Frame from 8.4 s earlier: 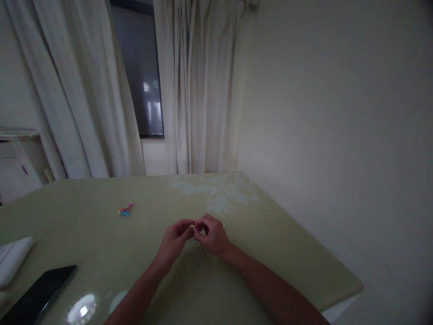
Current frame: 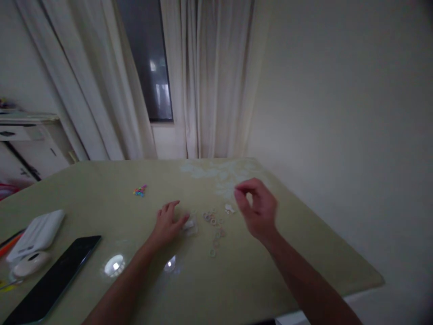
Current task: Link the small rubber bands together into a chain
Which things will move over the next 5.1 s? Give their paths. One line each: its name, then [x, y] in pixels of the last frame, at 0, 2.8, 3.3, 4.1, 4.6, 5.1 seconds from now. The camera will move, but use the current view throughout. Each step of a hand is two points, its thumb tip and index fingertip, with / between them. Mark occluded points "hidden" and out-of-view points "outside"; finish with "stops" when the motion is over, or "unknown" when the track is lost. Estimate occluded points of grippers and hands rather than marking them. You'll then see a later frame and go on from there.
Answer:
right hand: [232, 195]/[232, 193] [214, 218]/[212, 215] [214, 218]/[212, 216] [221, 215]/[220, 214] [217, 227]/[217, 226] [218, 227]/[218, 225]

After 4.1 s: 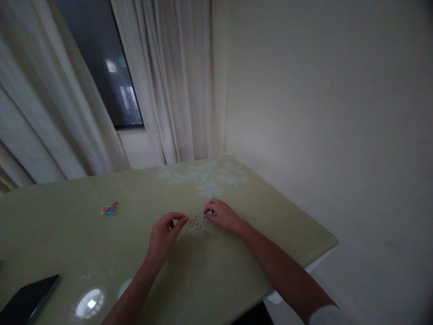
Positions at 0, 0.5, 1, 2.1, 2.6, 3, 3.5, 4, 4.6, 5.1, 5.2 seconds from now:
left hand: [189, 215]/[186, 218] [191, 228]/[198, 227] [191, 226]/[195, 227] [179, 210]/[178, 211] [177, 209]/[176, 211] [175, 208]/[173, 210] [179, 210]/[178, 214] [184, 211]/[183, 216] [187, 213]/[186, 213] [183, 210]/[185, 215] [183, 210]/[184, 215]
right hand: [205, 215]/[204, 215] [202, 228]/[202, 227] [203, 227]/[203, 226] unknown

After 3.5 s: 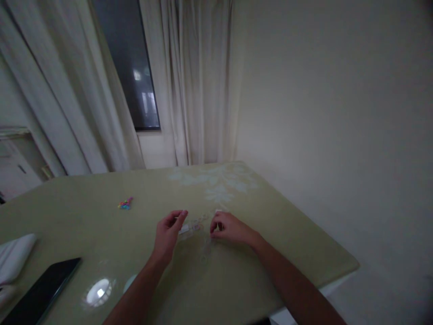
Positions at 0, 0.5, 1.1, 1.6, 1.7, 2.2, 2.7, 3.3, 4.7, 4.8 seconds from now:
small rubber band chain: [185, 212] [189, 215] [192, 215] [189, 214] [188, 214] [187, 214] [193, 218] [201, 221] [181, 216] [182, 216]
left hand: [188, 212]/[187, 216] [193, 214]/[191, 219] [195, 216]/[194, 216] [192, 213]/[193, 217] [192, 212]/[192, 217] [190, 212]/[193, 223] [199, 220]/[197, 220] [204, 224]/[204, 225] [189, 215]/[183, 221] [191, 215]/[184, 222]
right hand: [213, 238]/[212, 235] [215, 236]/[214, 233] [213, 222]/[209, 221] [212, 222]/[209, 221] [211, 225]/[207, 224] [210, 236]/[205, 235] [206, 227]/[205, 221] [205, 223]/[206, 219] [208, 217]/[207, 217] [208, 216]/[207, 216]

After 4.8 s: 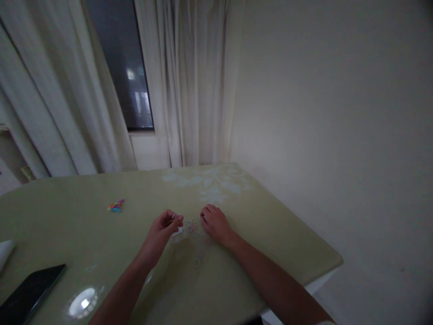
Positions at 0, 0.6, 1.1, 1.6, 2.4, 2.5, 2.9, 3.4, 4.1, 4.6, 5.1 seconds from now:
small rubber band chain: [175, 218] [182, 220] [191, 221] [189, 219] [178, 213] [177, 215] [179, 214] [175, 213] [178, 215] [176, 213] [178, 216]
left hand: [184, 216]/[177, 223] [188, 220]/[182, 225] [195, 224]/[196, 223] [192, 220]/[192, 220] [180, 214]/[180, 214] [180, 214]/[179, 215] [182, 216]/[182, 215] [180, 214]/[177, 215] [182, 214]/[181, 215] [177, 212]/[178, 216] [182, 216]/[178, 219]
right hand: [202, 217]/[201, 217] [202, 215]/[201, 215] [196, 221]/[195, 222] [196, 223]/[193, 222] [196, 221]/[197, 221] [195, 213]/[195, 214] [181, 214]/[184, 211] [186, 212]/[187, 211] [192, 230]/[192, 229] [205, 216]/[204, 217] [205, 222]/[203, 222]

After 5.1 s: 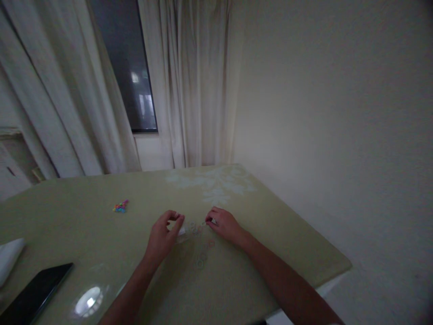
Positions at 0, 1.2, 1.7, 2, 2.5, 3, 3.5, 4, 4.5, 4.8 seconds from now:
small clear plastic box: [181, 234] [165, 228] [172, 231] [175, 234] [182, 240] [182, 240] [182, 240] [182, 240] [182, 237] [185, 238]
small rubber band chain: [181, 217] hidden hidden hidden [185, 218] [185, 224] [185, 221] [193, 214] stops
left hand: [185, 217]/[181, 220] [160, 226]/[159, 226] [169, 226]/[164, 226] unknown

